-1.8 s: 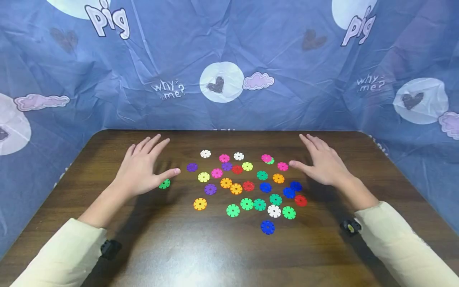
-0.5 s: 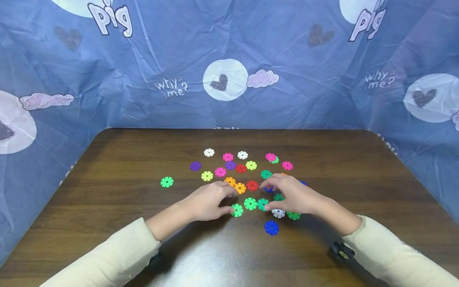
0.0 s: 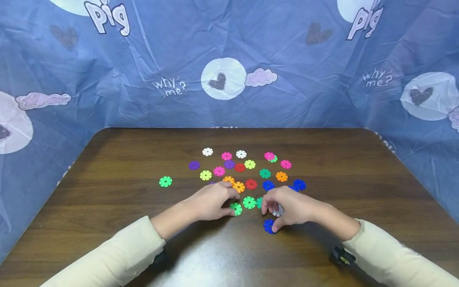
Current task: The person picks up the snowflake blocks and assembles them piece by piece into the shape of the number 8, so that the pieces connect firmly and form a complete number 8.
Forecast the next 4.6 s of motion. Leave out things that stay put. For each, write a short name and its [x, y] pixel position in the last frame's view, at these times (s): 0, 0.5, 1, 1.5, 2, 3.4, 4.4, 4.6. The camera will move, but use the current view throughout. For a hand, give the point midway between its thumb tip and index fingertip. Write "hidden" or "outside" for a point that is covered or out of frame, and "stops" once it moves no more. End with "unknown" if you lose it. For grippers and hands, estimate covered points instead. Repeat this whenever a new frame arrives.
blue snowflake block: [270, 226] [269, 224] [258, 212] [250, 197] [248, 193] [243, 191] [252, 201] [262, 201]
light green snowflake block: [236, 210] [236, 209] [234, 209] [234, 196] [235, 193] [238, 189] [247, 191] [257, 191]
left hand: [235, 205] [233, 208] [233, 204] [232, 193] [233, 189] [235, 185] [239, 189] [236, 193]
right hand: [264, 218] [265, 221] [254, 207] [247, 191] [246, 188] [241, 186] [249, 194] [258, 193]

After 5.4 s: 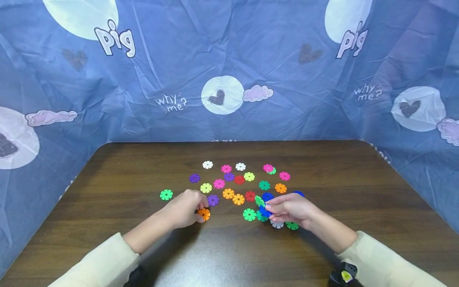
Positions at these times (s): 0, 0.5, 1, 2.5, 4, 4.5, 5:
blue snowflake block: [265, 210] [258, 211] [250, 212] [243, 199] [262, 226] [262, 227] [248, 220]
light green snowflake block: [260, 201] [253, 202] [243, 205] [240, 191] [264, 217] [262, 217] [248, 210]
orange snowflake block: [204, 214] [220, 207] [229, 196] [238, 181] [265, 206] [264, 206] [248, 200]
light green snowflake block: [249, 214] [249, 214] [249, 214] [249, 214] [250, 214] [247, 213] [235, 199]
left hand: [203, 211] [218, 202] [227, 191] [234, 180] [245, 210] [244, 210] [232, 196]
right hand: [261, 204] [254, 203] [245, 205] [240, 193] [262, 200] [260, 200] [246, 194]

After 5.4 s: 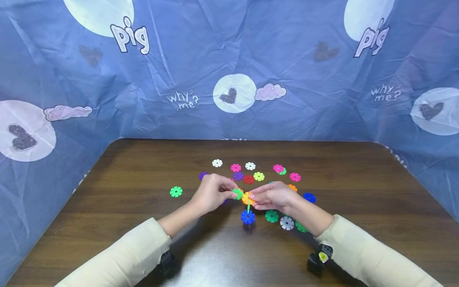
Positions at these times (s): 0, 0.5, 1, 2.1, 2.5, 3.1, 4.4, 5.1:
blue snowflake block: [248, 218] [250, 224] [254, 219] [258, 219] [257, 222] [257, 224] [236, 227] [234, 239]
light green snowflake block: [248, 208] [248, 214] [251, 209] [256, 209] [255, 211] [255, 213] [240, 219] [241, 232]
orange snowflake block: [248, 199] [246, 203] [246, 201] [254, 199] [251, 201] [250, 203] [245, 209] [249, 223]
light green snowflake block: [237, 194] [240, 197] [242, 194] [247, 192] [245, 194] [243, 197] [242, 198] [249, 212]
purple snowflake block: hidden hidden hidden [222, 199] [222, 198] [231, 192] [240, 190] [249, 203]
left hand: [236, 191] [238, 194] [239, 192] [223, 196] [223, 198] [230, 188] [236, 185] [246, 196]
right hand: [246, 193] [244, 198] [243, 194] [250, 193] [248, 195] [246, 196] [246, 202] [247, 197]

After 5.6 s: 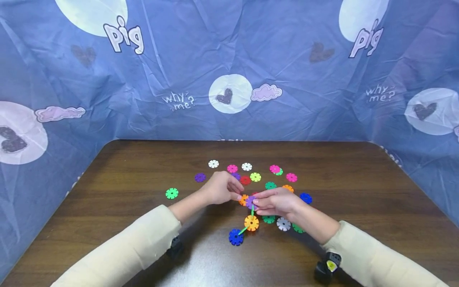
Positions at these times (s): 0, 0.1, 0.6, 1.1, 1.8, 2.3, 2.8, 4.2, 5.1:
blue snowflake block: [236, 237] [237, 237] [238, 236] [235, 235] [233, 239] [227, 237] [226, 232] [228, 237] [228, 240]
light green snowflake block: [243, 230] [244, 230] [245, 230] [242, 229] [240, 232] [235, 230] [234, 226] [235, 230] [236, 234]
yellow snowflake block: hidden [210, 187] [210, 187] [210, 187] [210, 187] [210, 187] [210, 187] [230, 188] [233, 191]
left hand: [240, 193] [242, 195] [241, 197] [236, 191] [239, 192] [237, 191] [224, 179] [226, 186] [230, 189]

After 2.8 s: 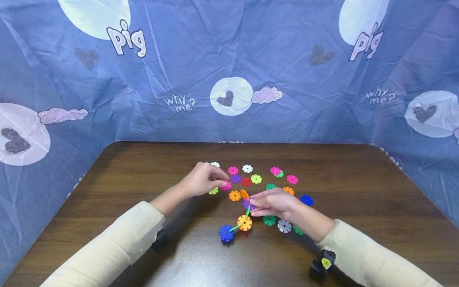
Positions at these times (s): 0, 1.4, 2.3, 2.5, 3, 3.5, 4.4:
blue snowflake block: [227, 234] [229, 238] [229, 242] [224, 239] [207, 223] stops
light green snowflake block: [235, 228] [236, 232] [236, 235] [232, 233] [215, 224] stops
orange snowflake block: [245, 223] [245, 225] [245, 227] [241, 226] [226, 224] [226, 231] [226, 229]
light green snowflake block: [247, 212] [246, 213] [246, 215] [244, 215] [233, 217] [234, 225] [235, 223]
purple snowflake block: [248, 204] [246, 205] [245, 207] [244, 206] [240, 212] [242, 220] [243, 219]
orange snowflake block: [245, 195] [242, 197] [241, 200] [240, 199] [241, 203] [244, 211] [245, 210]
yellow snowflake block: [213, 191] [231, 190] [234, 193] [235, 191] [240, 192] [244, 201] [246, 200]
left hand: [225, 181] [227, 187] [230, 191] [231, 189] [235, 190] [239, 196] [233, 192]
right hand: [247, 197] [245, 198] [243, 200] [242, 200] [240, 205] [244, 195] [245, 195]

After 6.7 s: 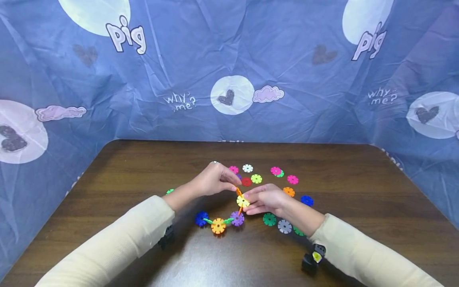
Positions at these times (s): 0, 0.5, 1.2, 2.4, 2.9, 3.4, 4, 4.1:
blue snowflake block: [202, 219] [205, 221] [203, 220] [203, 231] [205, 230] [194, 213] [195, 218] [195, 219]
light green snowflake block: [209, 222] [212, 223] [211, 222] [211, 232] [214, 230] [200, 219] [201, 223] [201, 223]
orange snowflake block: [218, 226] [222, 228] [221, 226] [222, 233] [225, 231] [208, 225] [209, 230] [209, 231]
light green snowflake block: [228, 221] [232, 223] [231, 222] [231, 227] [234, 223] [219, 223] [220, 230] [220, 230]
purple snowflake block: [237, 218] [240, 220] [239, 218] [239, 222] [241, 217] [228, 221] [229, 229] [229, 229]
orange snowflake block: [240, 210] [243, 212] [242, 210] [240, 213] [241, 208] [231, 213] [234, 221] [234, 222]
yellow snowflake block: [243, 201] [246, 202] [243, 200] [240, 203] [240, 197] [236, 203] [240, 211] [241, 211]
orange snowflake block: [239, 191] [241, 193] [237, 191] [235, 195] [235, 190] [236, 194] [239, 202] [239, 202]
pink snowflake block: hidden [226, 185] [226, 188] [227, 189] [228, 184] [233, 186] [238, 193] [238, 193]
left hand: [235, 184] [224, 182] [223, 183] [226, 184] [228, 178] [228, 183] [214, 179] [202, 175]

